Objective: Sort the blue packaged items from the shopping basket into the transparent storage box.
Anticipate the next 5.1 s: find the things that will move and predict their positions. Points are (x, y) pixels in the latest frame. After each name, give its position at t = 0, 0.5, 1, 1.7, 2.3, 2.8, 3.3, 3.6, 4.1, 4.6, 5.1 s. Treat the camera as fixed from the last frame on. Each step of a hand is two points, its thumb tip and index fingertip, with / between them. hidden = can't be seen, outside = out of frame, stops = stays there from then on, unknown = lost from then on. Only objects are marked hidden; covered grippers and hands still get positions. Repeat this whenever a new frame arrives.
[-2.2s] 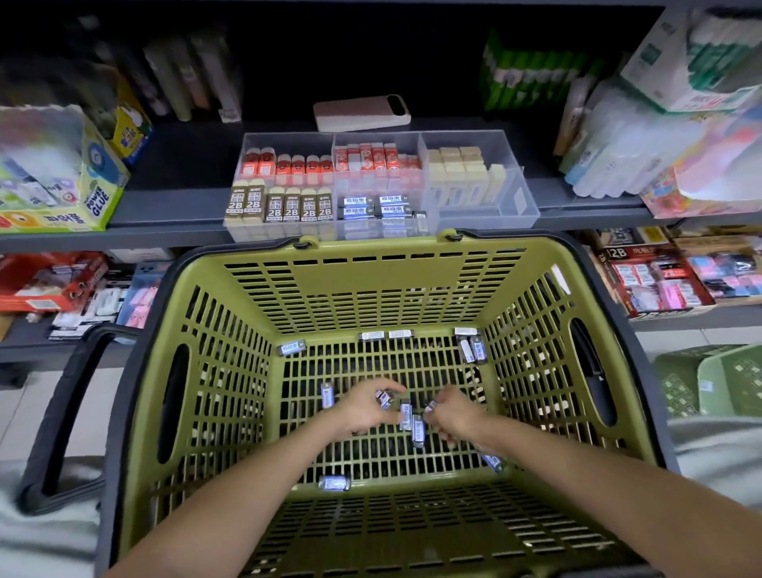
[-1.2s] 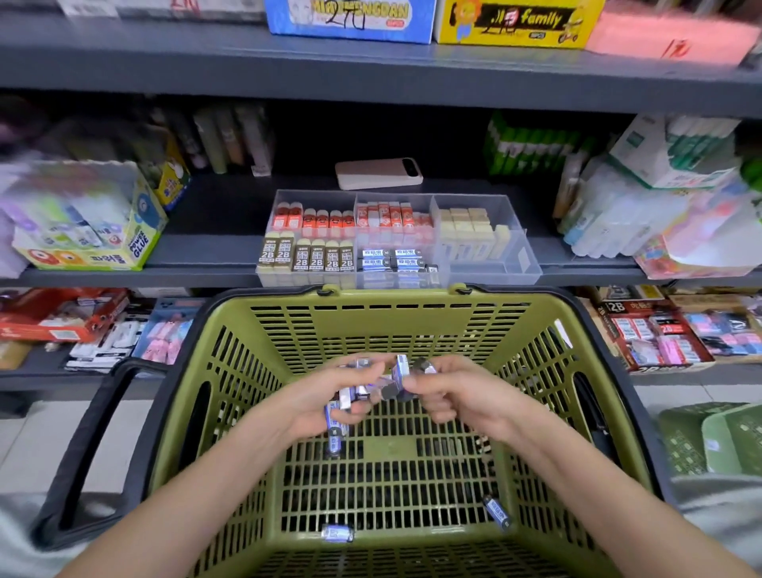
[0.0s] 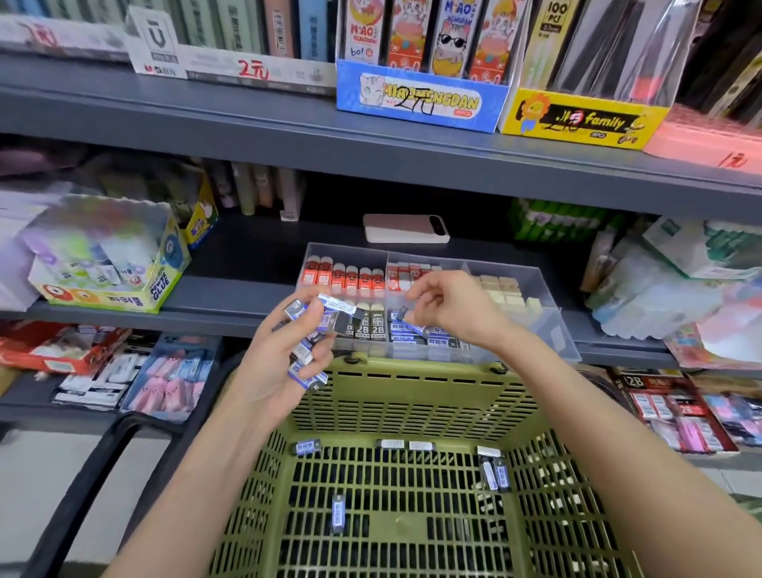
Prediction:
bunch of blue packaged erasers: (312, 336) (328, 344) (328, 349) (313, 350) (306, 348) (328, 351) (330, 362) (329, 359) (340, 380) (341, 386) (344, 385)
blue packaged eraser: (339, 306) (355, 317) (359, 315) (404, 320) hidden hidden hidden hidden hidden hidden hidden
blue packaged eraser: hidden hidden hidden (341, 330) (345, 328) (398, 317) (405, 306) (402, 310) hidden hidden hidden
blue packaged eraser: hidden hidden hidden hidden hidden hidden hidden hidden (385, 331) (436, 334) (438, 339)
left hand: (325, 306)/(332, 296) (340, 321)/(349, 309) (344, 317)/(351, 310) (331, 314)/(341, 311) (332, 312)/(330, 322) (364, 332)/(365, 337) (330, 312)/(346, 322) (312, 306)/(346, 331) (336, 314)/(368, 344) (347, 323)/(380, 351) (330, 315)/(379, 346)
right hand: (412, 313)/(405, 304) (397, 309)/(397, 319) (371, 330)/(369, 311) (408, 311)/(412, 319) (355, 330)/(357, 325) (403, 321)/(407, 300) (410, 304)/(416, 301) (425, 299)/(425, 318) (383, 329)/(388, 307) (436, 339)/(452, 336) (439, 317)/(444, 326)

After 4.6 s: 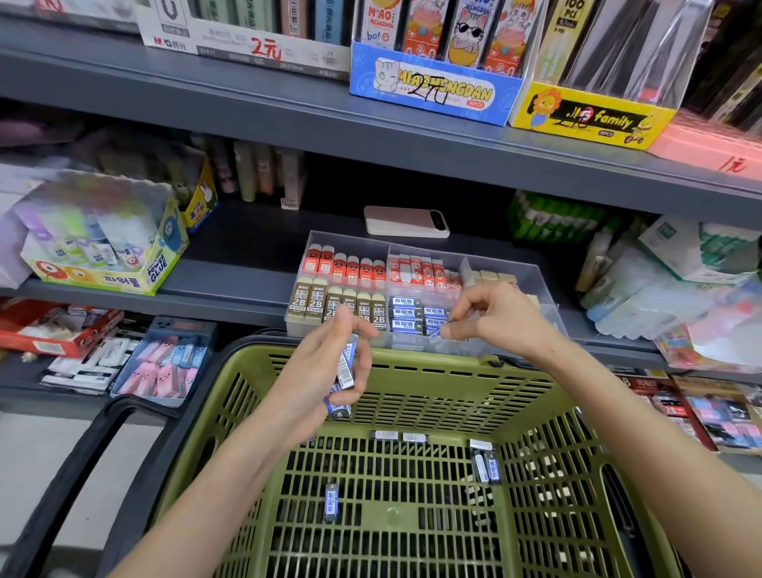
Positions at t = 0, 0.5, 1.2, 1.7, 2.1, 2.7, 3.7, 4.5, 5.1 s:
bunch of blue packaged erasers: (344, 372) (346, 372) (341, 369) (346, 373) (341, 397) (361, 372) hidden hidden hidden
blue packaged eraser: hidden hidden hidden hidden (376, 326) (445, 306) hidden hidden hidden
left hand: (352, 309)/(383, 340) (334, 301)/(381, 335) (347, 342)/(372, 328) (366, 332)/(370, 335) (376, 338)/(386, 317) (370, 383)/(376, 324) (449, 326)/(443, 308) (443, 358)/(435, 330) (337, 405)/(336, 383)
right hand: (437, 331)/(453, 329) (440, 309)/(444, 319) (462, 291)/(448, 291) (444, 318)/(454, 327) (377, 328)/(375, 322) (454, 297)/(461, 294) (476, 305)/(487, 298) (453, 299)/(455, 300) (424, 444)/(428, 442)

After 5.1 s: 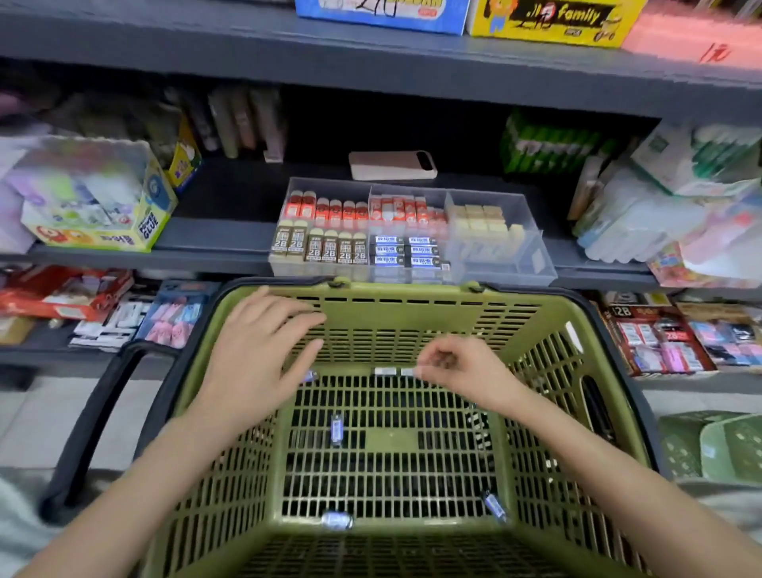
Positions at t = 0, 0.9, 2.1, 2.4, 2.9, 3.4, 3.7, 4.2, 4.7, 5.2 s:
blue packaged eraser: (308, 377) (308, 377) (308, 377) (308, 377) (308, 377) (308, 377) (308, 378) (307, 379) (323, 446) (326, 487)
blue packaged eraser: (337, 520) (337, 520) (337, 520) (337, 520) (337, 520) (337, 520) (337, 520) (337, 520) (337, 520) (317, 528)
blue packaged eraser: (385, 371) (385, 371) (385, 371) (385, 374) (400, 375) hidden hidden hidden hidden hidden
blue packaged eraser: (474, 376) (474, 376) (464, 387) (421, 371) (429, 374) hidden hidden hidden hidden hidden
bunch of blue packaged erasers: hidden hidden hidden hidden hidden (377, 374) (347, 372) (223, 355) (225, 354) (244, 361)
left hand: (321, 336)/(322, 319) (347, 447)/(350, 396) (384, 386)/(372, 365) (382, 380)/(376, 360) (398, 381)/(393, 382) (391, 358)/(395, 353) (372, 356)/(374, 348) (227, 345)/(255, 320) (240, 322)/(250, 320) (260, 329)/(266, 333)
right hand: (410, 372)/(416, 371) (471, 395)/(483, 391) (466, 392)/(465, 388) (416, 372)/(417, 364) (415, 374)/(421, 389) (378, 375)/(383, 376) (358, 378)/(350, 361) (313, 381)/(310, 361) (333, 454)/(333, 454) (326, 538)/(320, 512)

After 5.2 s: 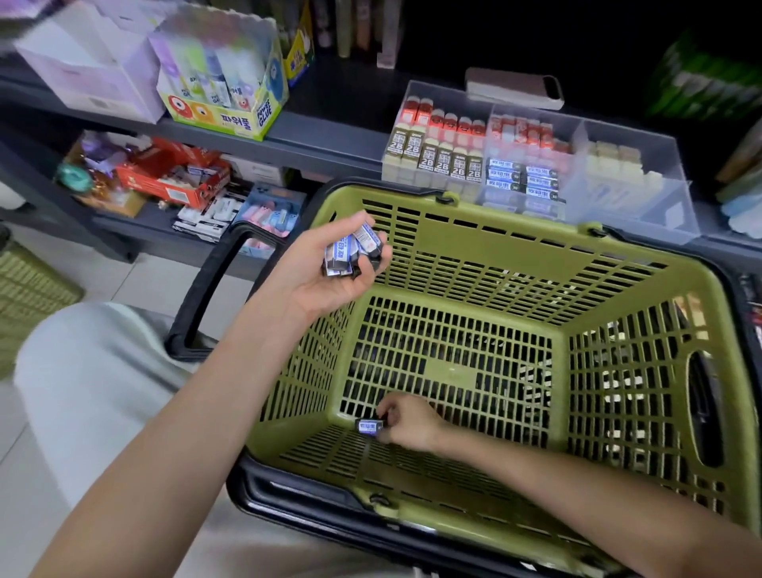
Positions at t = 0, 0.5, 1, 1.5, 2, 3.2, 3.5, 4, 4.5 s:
blue packaged eraser: (384, 395) (381, 432) (461, 272) (526, 239) (506, 191) hidden hidden hidden hidden
blue packaged eraser: (370, 427) (368, 418) (471, 249) (529, 210) (575, 176) hidden hidden hidden hidden
bunch of blue packaged erasers: (351, 250) (357, 260) (403, 280) (480, 259) (471, 208) (436, 168) (442, 166) (464, 169) (441, 166)
left hand: (372, 222)/(377, 227) (385, 234)/(381, 237) (446, 267)/(428, 261) (531, 241)/(512, 238) (513, 191)/(494, 185) (464, 127)/(466, 147) (470, 122)/(473, 146) (500, 108)/(510, 146) (468, 116)/(479, 145)
right hand: (378, 436)/(374, 415) (378, 430)/(374, 418) (466, 275)/(463, 272) (537, 222)/(518, 229) (577, 170)/(594, 176) (522, 166)/(526, 171) (499, 182)/(508, 188) (472, 156)/(478, 154) (498, 157)/(511, 170)

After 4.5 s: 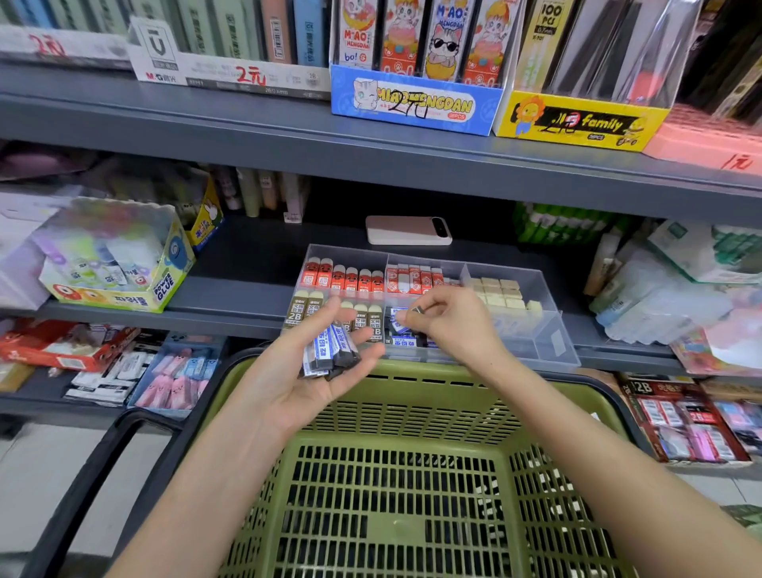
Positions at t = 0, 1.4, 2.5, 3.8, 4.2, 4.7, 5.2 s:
bunch of blue packaged erasers: (330, 350) (358, 356) (331, 347) (323, 343) (353, 353) (346, 350) (360, 358)
blue packaged eraser: hidden hidden hidden hidden (389, 338) (446, 333) (439, 343)
left hand: (347, 306)/(366, 322) (381, 339)/(402, 312) (350, 323)/(371, 315) (348, 331)/(365, 325) (395, 339)/(416, 334) (375, 335)/(385, 322) (382, 339)/(396, 334)
right hand: (394, 312)/(409, 321) (378, 338)/(383, 334) (399, 291)/(394, 283) (406, 284)/(403, 290) (397, 332)/(394, 317) (451, 321)/(457, 330) (443, 337)/(450, 340)

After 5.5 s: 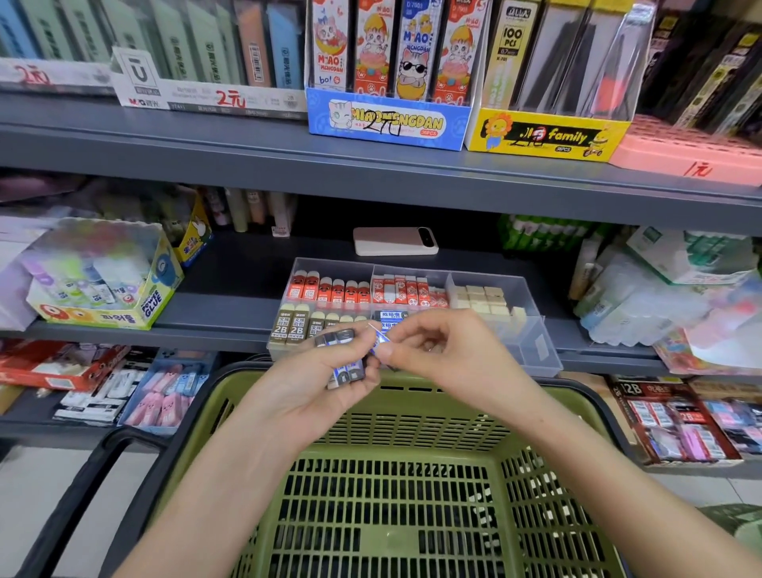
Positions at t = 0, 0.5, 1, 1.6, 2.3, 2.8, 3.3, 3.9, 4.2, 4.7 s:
bunch of blue packaged erasers: (345, 361) (360, 350) (348, 345) (359, 342) (366, 334) hidden hidden hidden hidden hidden
blue packaged eraser: (380, 337) (424, 319) (421, 331) (423, 339) (427, 341) (427, 341) (427, 341) hidden hidden hidden
blue packaged eraser: hidden hidden hidden (392, 326) (427, 323) (423, 327) (428, 326) hidden hidden hidden
blue packaged eraser: hidden hidden hidden hidden hidden (389, 323) (445, 290) (428, 315) stops
left hand: (381, 343)/(381, 334) (382, 326)/(386, 323) (368, 328)/(365, 329) (385, 324)/(380, 326) (366, 320)/(378, 311) (387, 313)/(381, 300) (421, 298)/(421, 295) (431, 374)/(420, 339) (430, 374)/(421, 339) (426, 379)/(419, 339)
right hand: (373, 349)/(377, 349) (422, 314)/(443, 299) (419, 318)/(435, 324) (420, 327)/(426, 324) (435, 311)/(430, 320) (424, 304)/(425, 308) (453, 299)/(452, 295) (443, 303)/(442, 310) (429, 304)/(438, 306) (443, 319)/(444, 325)

